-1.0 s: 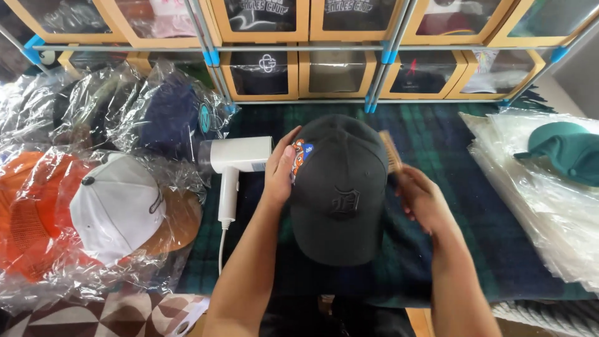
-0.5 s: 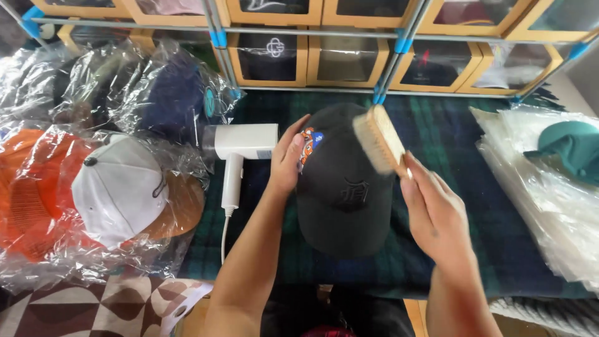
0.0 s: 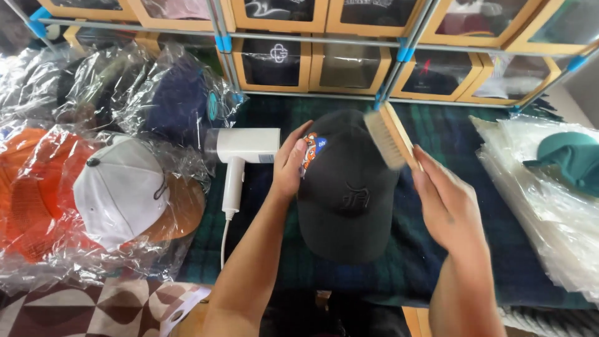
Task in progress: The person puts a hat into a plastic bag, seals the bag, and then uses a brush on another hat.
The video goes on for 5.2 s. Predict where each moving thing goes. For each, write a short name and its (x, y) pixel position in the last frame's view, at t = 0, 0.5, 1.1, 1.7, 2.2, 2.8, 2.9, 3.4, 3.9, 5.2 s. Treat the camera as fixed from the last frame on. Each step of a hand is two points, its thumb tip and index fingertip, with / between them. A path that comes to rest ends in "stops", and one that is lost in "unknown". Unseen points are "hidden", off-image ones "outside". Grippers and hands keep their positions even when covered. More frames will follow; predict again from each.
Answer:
wooden bristle brush: (394, 139) (403, 177) (403, 171) (377, 119) (390, 120) (403, 189) (436, 166) (340, 72) (367, 83) (365, 102)
left hand: (304, 145)/(314, 127) (303, 143)/(314, 124) (302, 145)/(314, 125) (304, 144)/(314, 124) (305, 146)/(315, 126) (305, 144)/(316, 127) (303, 142)/(313, 131) (339, 110)/(331, 95) (362, 97)/(354, 98) (367, 99)/(355, 99)
right hand: (421, 176)/(416, 158) (415, 202)/(407, 192) (411, 178)/(407, 170) (406, 145)/(399, 132) (412, 142)/(408, 135) (418, 203)/(409, 202) (442, 200)/(437, 202) (376, 137)/(376, 120) (444, 96)/(432, 100) (401, 132)/(403, 146)

